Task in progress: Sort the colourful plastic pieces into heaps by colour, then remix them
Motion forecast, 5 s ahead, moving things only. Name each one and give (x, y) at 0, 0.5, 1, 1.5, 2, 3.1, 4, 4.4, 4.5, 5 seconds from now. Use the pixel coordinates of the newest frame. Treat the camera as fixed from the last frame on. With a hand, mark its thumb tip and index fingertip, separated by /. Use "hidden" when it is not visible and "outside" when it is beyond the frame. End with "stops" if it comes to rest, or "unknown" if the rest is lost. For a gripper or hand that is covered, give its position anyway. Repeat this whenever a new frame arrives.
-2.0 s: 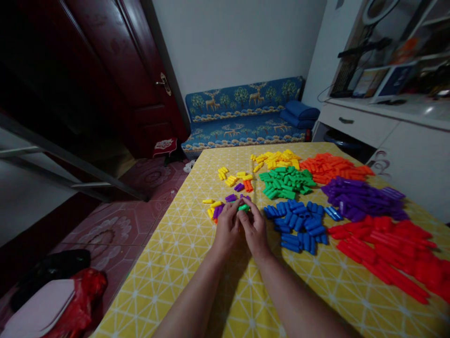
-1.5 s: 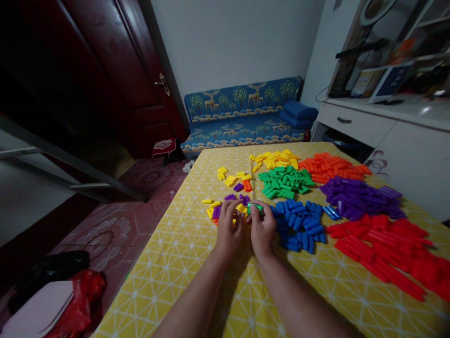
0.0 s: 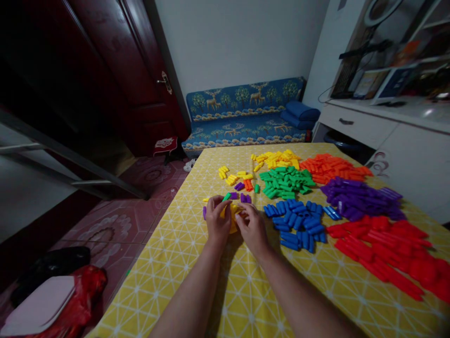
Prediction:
green plastic piece: (226, 197) (251, 199) hidden hidden hidden hidden hidden hidden hidden hidden
bunch of yellow plastic pieces: hidden hidden (233, 216) (242, 211) (244, 208) (240, 207) (250, 210) (250, 210) (255, 204) (277, 156)
left hand: (228, 206)/(232, 203) (236, 216)/(243, 214) unknown
right hand: (238, 214)/(237, 204) (256, 199)/(256, 194) (235, 228)/(232, 204) (242, 215)/(237, 200) unknown

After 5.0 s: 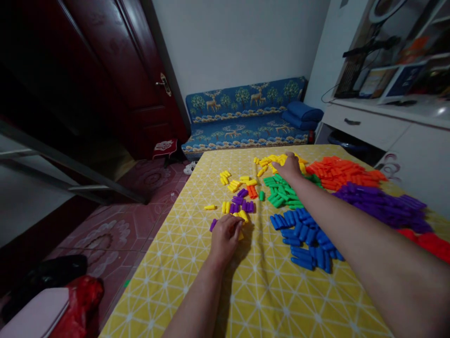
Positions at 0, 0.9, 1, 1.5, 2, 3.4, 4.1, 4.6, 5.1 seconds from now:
bunch of purple plastic pieces: hidden (243, 232) (243, 232) (243, 235) (245, 227) (251, 229) (281, 220) hidden hidden
bunch of orange plastic pieces: (252, 192) (238, 218) (238, 222) stops
left hand: (241, 223)/(245, 223) (217, 214)/(219, 206) (217, 215)/(219, 207) (231, 226)/(234, 208) (229, 221)/(228, 214) (234, 217)/(231, 211) (237, 221)/(239, 221) stops
right hand: (271, 163)/(277, 155) (232, 196)/(226, 200) (243, 203)/(235, 204) (244, 241)/(239, 225) (250, 229)/(245, 227) (258, 224)/(249, 221) (287, 214)/(283, 211) unknown

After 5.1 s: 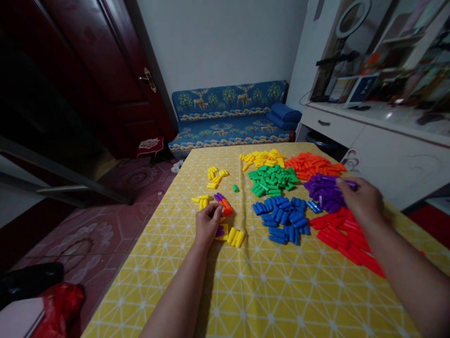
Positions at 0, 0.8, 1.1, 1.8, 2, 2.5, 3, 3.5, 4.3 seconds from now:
bunch of purple plastic pieces: hidden (218, 230) (218, 230) (218, 230) (218, 230) (217, 229) (235, 210) (234, 208) (245, 207)
small bunch of purple plastic pieces: (219, 197) (219, 197) (219, 197) (221, 207) (221, 210) (221, 209) (221, 209) (216, 209) (253, 232)
bunch of orange plastic pieces: (226, 207) (226, 207) (226, 207) (231, 218) (234, 209) stops
left hand: (222, 207)/(223, 208) (206, 200)/(212, 201) (204, 201)/(209, 201) (217, 218)/(225, 205) (218, 217)/(225, 206) (214, 209)/(219, 204) (224, 214)/(223, 203) (219, 211)/(221, 204) (254, 232)/(256, 228)

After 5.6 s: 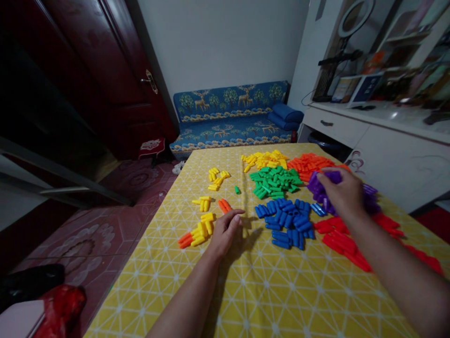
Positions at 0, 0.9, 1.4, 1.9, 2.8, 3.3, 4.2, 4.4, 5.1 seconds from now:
small bunch of purple plastic pieces: hidden (239, 215) (248, 229) hidden hidden hidden hidden hidden hidden
bunch of orange plastic pieces: (225, 207) (225, 207) (225, 207) (225, 207) (225, 207) (223, 204) (237, 213) (231, 217) (234, 214)
left hand: (239, 216)/(244, 212) (243, 217)/(244, 208) (241, 217)/(244, 205) (244, 218)/(252, 218) (223, 212)/(227, 212) (214, 220)/(219, 210) (214, 208)/(216, 208) (225, 214)/(227, 213) (218, 211)/(221, 206)

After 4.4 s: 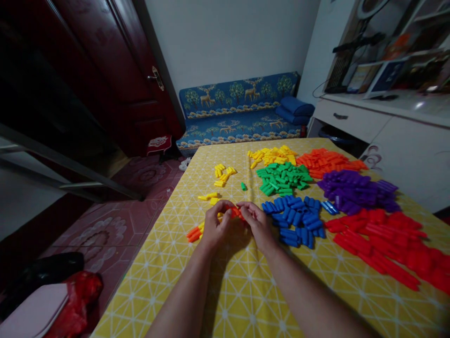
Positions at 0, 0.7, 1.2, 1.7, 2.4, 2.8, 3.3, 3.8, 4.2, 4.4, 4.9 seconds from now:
bunch of orange plastic pieces: (237, 213) (241, 210) (240, 210) (248, 206) (248, 208) (249, 209) (253, 205) (261, 202) (276, 206) (315, 190) hidden
small bunch of orange plastic pieces: (193, 235) (193, 235) (202, 228) (229, 201) (238, 202) (237, 202) hidden hidden hidden hidden hidden
handful of yellow plastic pieces: (212, 222) (212, 222) (212, 222) (212, 222) (212, 222) (212, 222) (212, 222) (229, 215) (240, 211) stops
left hand: (231, 210)/(234, 209) (224, 207)/(227, 202) (208, 236)/(208, 213) (225, 192)/(227, 192) (234, 198)/(233, 193) (230, 198)/(230, 194) (216, 196)/(215, 198) (252, 220)/(252, 206) (243, 213)/(247, 207) stops
right hand: (241, 208)/(238, 206) (242, 209)/(243, 211) (240, 209)/(243, 210) (248, 203)/(247, 205) (238, 207)/(243, 206) (238, 209)/(241, 208) (247, 205)/(250, 205) (256, 203)/(258, 201) (271, 206)/(271, 201) (309, 182)/(314, 183) (313, 142)/(316, 146)

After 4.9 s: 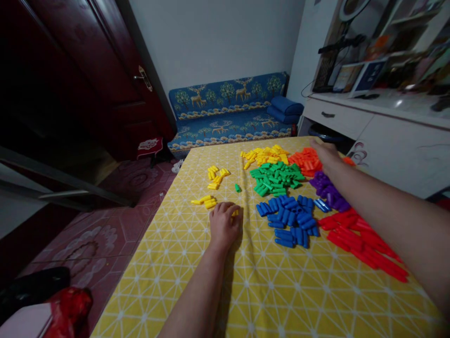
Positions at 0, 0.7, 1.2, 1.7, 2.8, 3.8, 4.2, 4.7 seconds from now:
handful of yellow plastic pieces: (235, 213) (237, 218) (234, 223) (224, 229) (224, 229) (229, 225) stops
cluster of yellow plastic pieces: (217, 177) (217, 177) (217, 177) (217, 177) (217, 177) (233, 205) (235, 202) (237, 204)
left hand: (239, 215)/(242, 209) (234, 207)/(238, 212) (230, 199)/(234, 197) (251, 184)/(251, 175) (213, 203)/(212, 192) (219, 209)/(221, 206) (227, 207)/(225, 206) (209, 203)/(217, 201)
right hand: (304, 141)/(307, 145) (239, 229)/(235, 206) (246, 219)/(243, 208) (247, 219)/(244, 210) (247, 216)/(246, 205) (241, 225)/(237, 209) (237, 227)/(231, 208) (244, 216)/(241, 208)

